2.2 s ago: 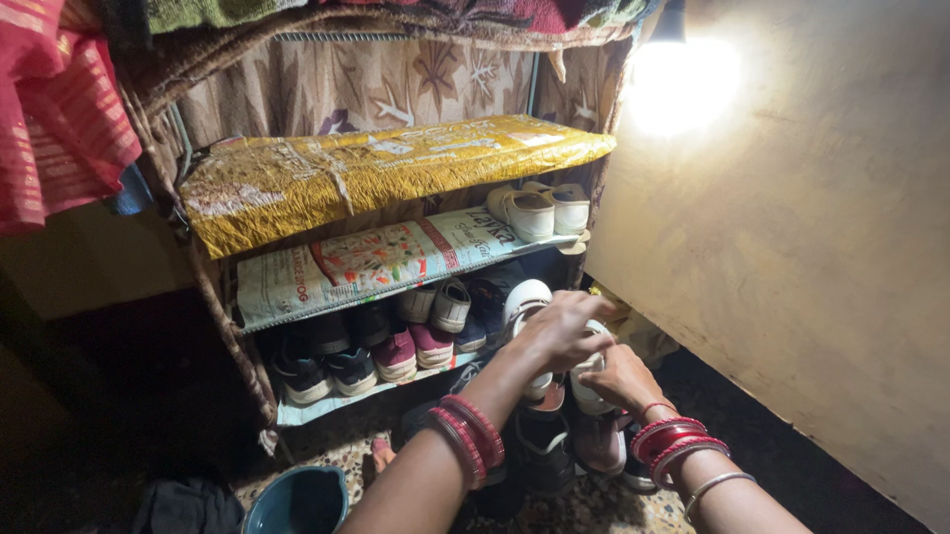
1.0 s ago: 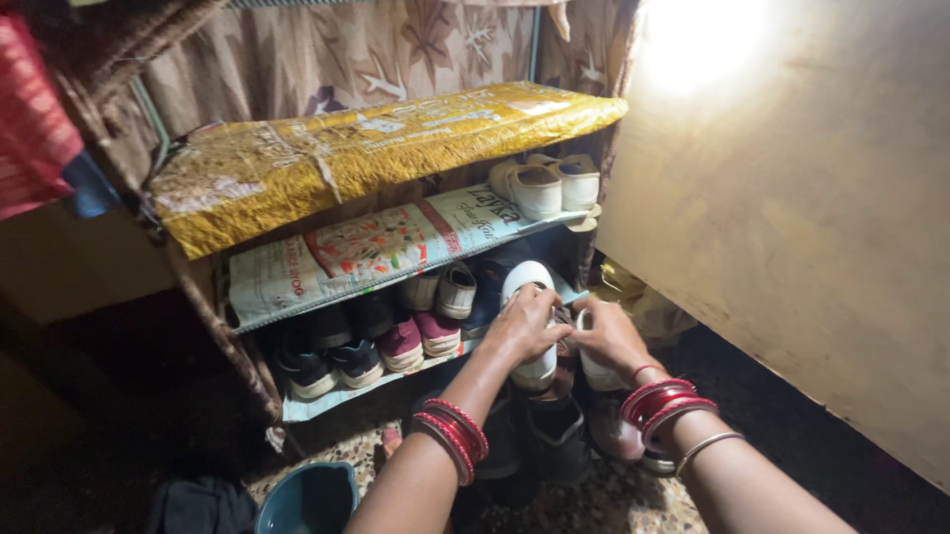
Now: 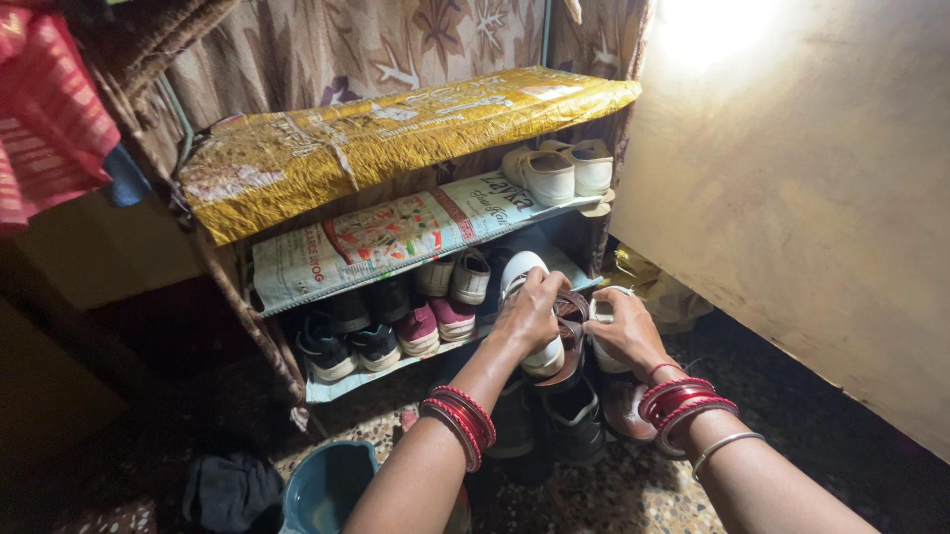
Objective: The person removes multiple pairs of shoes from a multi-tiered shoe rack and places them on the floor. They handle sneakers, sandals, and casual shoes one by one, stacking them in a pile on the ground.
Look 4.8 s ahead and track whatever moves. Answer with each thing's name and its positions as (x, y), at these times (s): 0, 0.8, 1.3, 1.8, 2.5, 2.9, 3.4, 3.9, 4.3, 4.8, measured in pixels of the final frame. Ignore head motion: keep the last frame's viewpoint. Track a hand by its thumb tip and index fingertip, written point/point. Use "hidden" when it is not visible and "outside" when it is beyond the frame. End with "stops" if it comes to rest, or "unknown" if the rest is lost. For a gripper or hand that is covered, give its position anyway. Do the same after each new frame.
white strap shoe: (531, 311) (532, 313) (535, 311) (529, 310) (526, 304) (522, 303) (514, 310) (502, 311) (503, 315) (507, 319)
left hand: (556, 317)/(565, 284) (554, 327)/(550, 288) (571, 319)/(566, 292) (562, 331)/(571, 282) (546, 325)/(557, 292) (545, 327)/(540, 296) (548, 318)/(538, 290) (543, 304)/(537, 285) (539, 291)/(535, 288) (539, 278)/(529, 278)
right hand: (588, 325)/(599, 296) (581, 329)/(585, 304) (576, 337)/(576, 322) (573, 341)/(574, 328) (571, 345)/(566, 323) (568, 336)/(565, 316) (567, 301)/(571, 283) (562, 312)/(565, 292) (568, 306)/(572, 284) (560, 307)/(561, 287)

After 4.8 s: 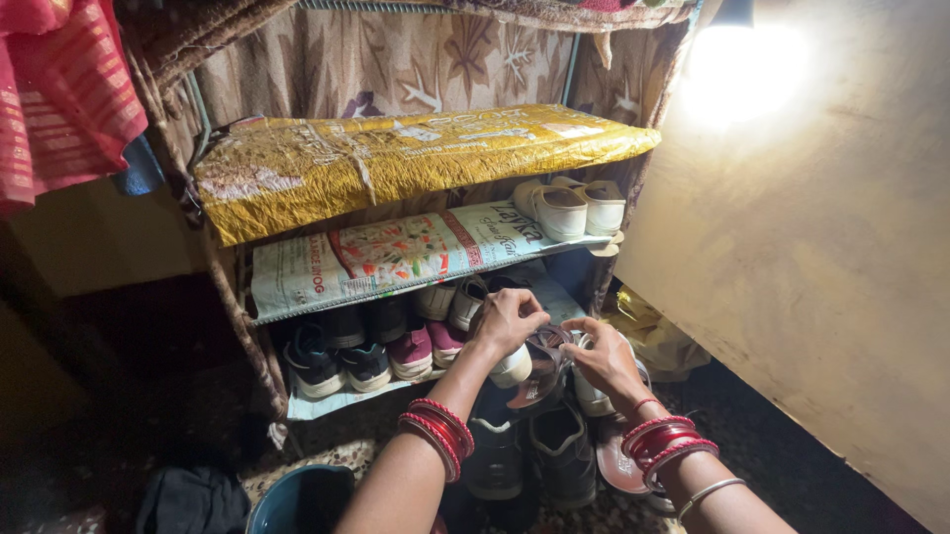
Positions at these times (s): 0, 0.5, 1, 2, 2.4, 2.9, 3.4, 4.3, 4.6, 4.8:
cream strap shoe: (551, 209) (551, 209) (551, 209) (551, 209) (544, 192) (540, 203) (560, 234) (552, 349) stops
cream strap shoe: (598, 205) (598, 205) (598, 205) (595, 197) (600, 202) (597, 189) (600, 209) (599, 353) stops
left hand: (547, 316)/(536, 315) (547, 313)/(539, 280) (563, 297)/(543, 247) (561, 252)/(536, 207) (583, 217)/(578, 173) (558, 213)/(553, 211) (550, 236)/(551, 229) (566, 380)/(568, 353) (547, 380)/(542, 333) (551, 391)/(540, 329)
right hand: (565, 347)/(567, 326) (565, 344)/(570, 318) (574, 327)/(573, 292) (591, 229)/(601, 189) (587, 232)/(603, 187) (593, 243)/(606, 197) (599, 249)/(609, 231) (595, 360)/(603, 335) (589, 385)/(604, 337) (590, 387)/(607, 335)

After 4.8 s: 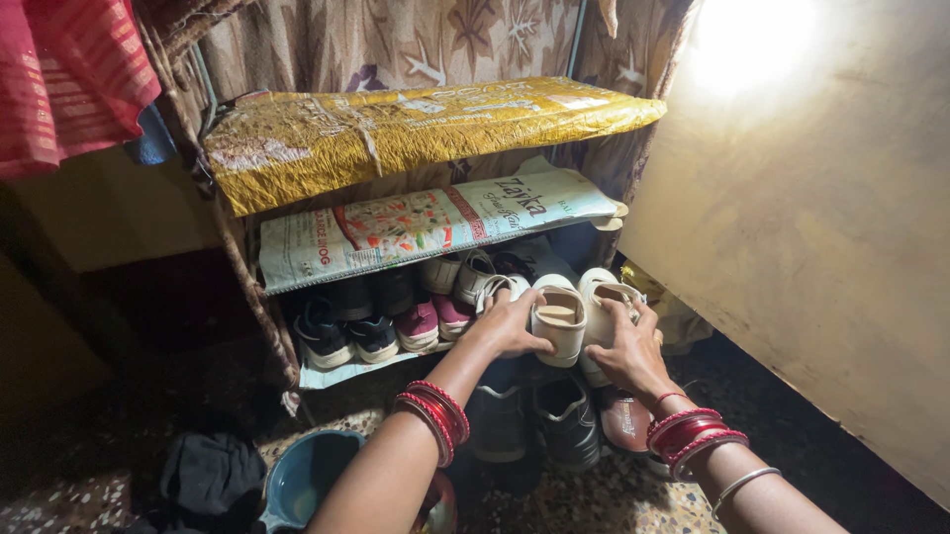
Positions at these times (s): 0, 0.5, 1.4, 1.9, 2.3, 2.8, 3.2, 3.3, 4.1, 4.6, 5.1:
white strap shoe: (502, 300) (502, 300) (532, 334) (531, 341) (543, 343) (596, 347) (635, 343) (651, 361) (678, 448) (683, 451) (664, 464)
cream strap shoe: (557, 319) (567, 328) (610, 378) (598, 379) (595, 397) (620, 401) (647, 396) (659, 408) (702, 475) (689, 468) (689, 468)
cream strap shoe: (604, 320) (616, 324) (650, 353) (634, 345) (646, 368) (689, 380) (700, 428) (720, 436) hidden hidden hidden
left hand: (553, 355)/(542, 297) (565, 382)/(569, 340) (557, 383)/(565, 370) (545, 335)/(527, 326) (541, 387)/(546, 364) (590, 369)/(586, 324) (651, 376)/(641, 327) (661, 400)/(657, 348) (708, 467)/(690, 433) (716, 514)/(700, 472) (579, 344)/(575, 312)
right hand: (590, 351)/(607, 302) (597, 367)/(606, 352) (637, 332)/(629, 356) (606, 372)/(613, 363) (621, 393)/(633, 388) (675, 371)/(684, 375) (702, 386)/(710, 390) (713, 404)/(720, 402) (709, 475)/(718, 466) (685, 436)/(697, 448) (636, 343)/(650, 331)

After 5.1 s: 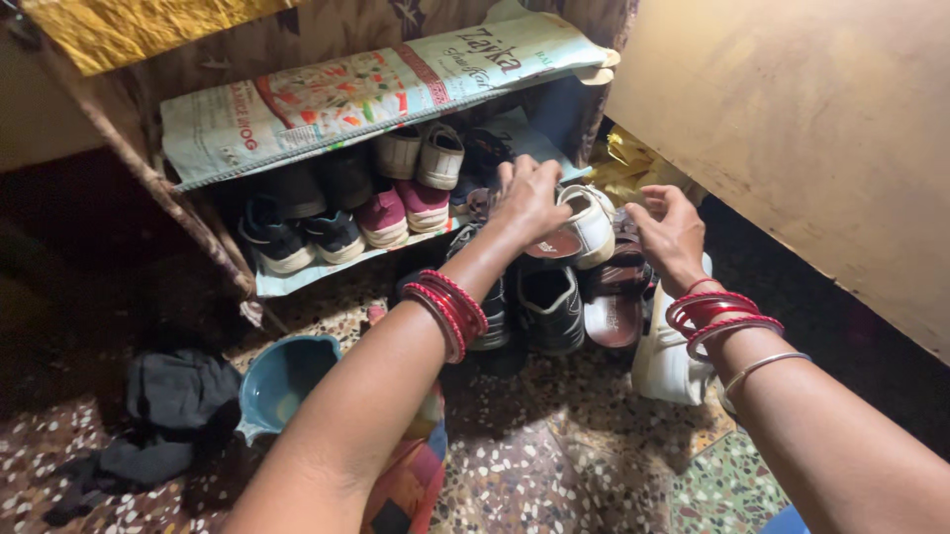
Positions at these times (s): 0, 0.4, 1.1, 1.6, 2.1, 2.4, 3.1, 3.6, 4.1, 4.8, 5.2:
white strap shoe: (589, 224) (589, 224) (589, 224) (589, 224) (584, 207) (584, 205) (674, 205) (666, 243) (665, 236) (682, 244) (682, 244)
brown sandal: (543, 231) (522, 221) (530, 226) (529, 225) (542, 228) (524, 204) (592, 200) (577, 240) (575, 243) (575, 212) (577, 222)
black sneaker with pale laces: (481, 294) (481, 294) (481, 294) (481, 294) (481, 294) (481, 294) (481, 294) (481, 294) (466, 282) (441, 292) (454, 295)
left hand: (564, 213)/(559, 177) (546, 253)/(530, 215) (540, 292)/(518, 222) (536, 287)/(520, 224) (547, 288)/(552, 219) (536, 253)/(549, 235) (597, 260)/(617, 222) (580, 296)/(592, 260) (526, 328)/(517, 293) (465, 325)/(482, 302) (498, 315)/(508, 271)
right hand: (630, 206)/(646, 192) (551, 236)/(565, 192) (557, 245)/(555, 222) (556, 246)/(556, 223) (580, 230)/(588, 223) (582, 277)/(587, 237) (688, 179)/(702, 196) (668, 243)/(691, 247) (648, 252)/(679, 204) (563, 277)/(559, 219) (583, 281)/(558, 228)

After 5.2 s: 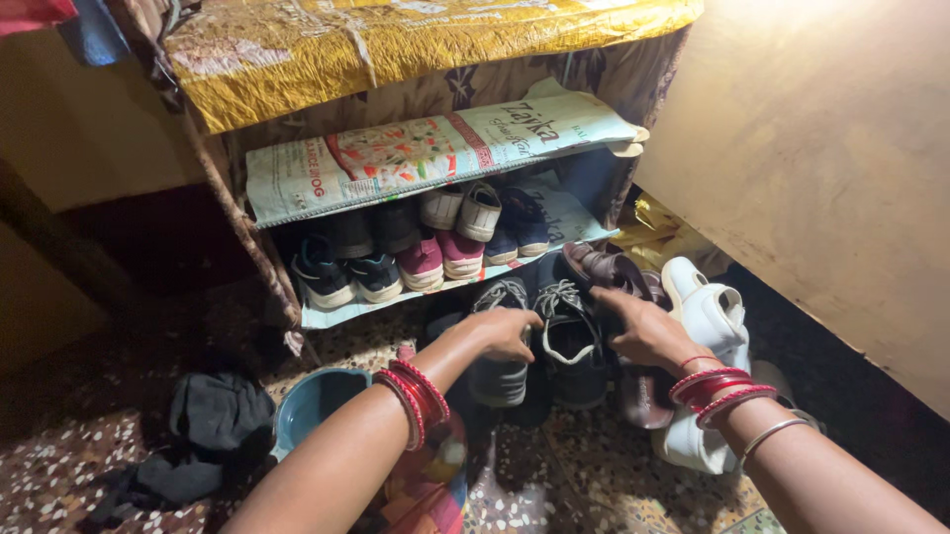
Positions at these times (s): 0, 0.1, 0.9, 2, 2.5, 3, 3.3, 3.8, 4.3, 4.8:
brown sandal: (610, 282) (613, 284) (603, 272) (617, 283) (611, 273) (612, 278) (622, 285) (671, 285) (684, 286) (680, 279)
white lace-up sneaker: (478, 211) (478, 211) (478, 211) (487, 205) (491, 211) (550, 227) (570, 259) (614, 269) (640, 299) (632, 315)
white lace-up sneaker: (439, 206) (439, 206) (439, 206) (446, 202) (445, 208) (502, 222) (519, 249) (559, 253) (588, 286) (578, 290)
left hand: (532, 364)/(543, 323) (537, 364)/(543, 323) (493, 256)/(477, 217) (481, 229)/(478, 191) (499, 236)/(485, 202) (558, 253)/(541, 213) (580, 281)/(552, 249) (616, 304)/(594, 258) (648, 346)/(647, 339) (595, 325)/(598, 266)
right hand: (615, 338)/(592, 286) (594, 343)/(586, 305) (565, 282)/(583, 234) (551, 299)/(553, 264) (566, 281)/(564, 264) (594, 291)/(610, 264) (604, 308)/(642, 291) (657, 314)/(697, 289) (673, 319)/(703, 304) (650, 292)/(676, 279)

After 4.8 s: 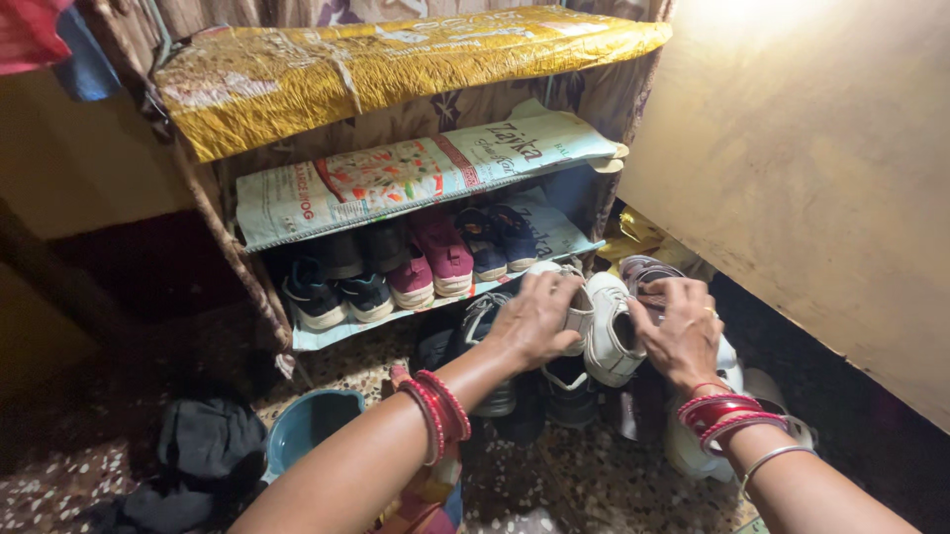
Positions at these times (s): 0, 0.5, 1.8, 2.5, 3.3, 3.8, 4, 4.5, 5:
white lace-up sneaker: (610, 328) (608, 308) (610, 325) (625, 323) (621, 314) (617, 313) (622, 315) stops
white lace-up sneaker: (558, 306) (534, 307) (545, 315) stops
left hand: (575, 339)/(575, 281) (536, 370)/(519, 297) (565, 344)/(539, 298) (674, 393)/(626, 303) (656, 381)/(612, 297) (646, 383)/(622, 296) (653, 383)/(628, 297) (663, 356)/(618, 306) (659, 362)/(625, 294)
right hand: (627, 304)/(651, 291) (558, 362)/(560, 306) (595, 353)/(608, 295) (731, 354)/(736, 363) (709, 334)/(706, 336) (696, 359)/(704, 350) (701, 374)/(709, 361) (693, 399)/(691, 385) (699, 407)/(697, 395)

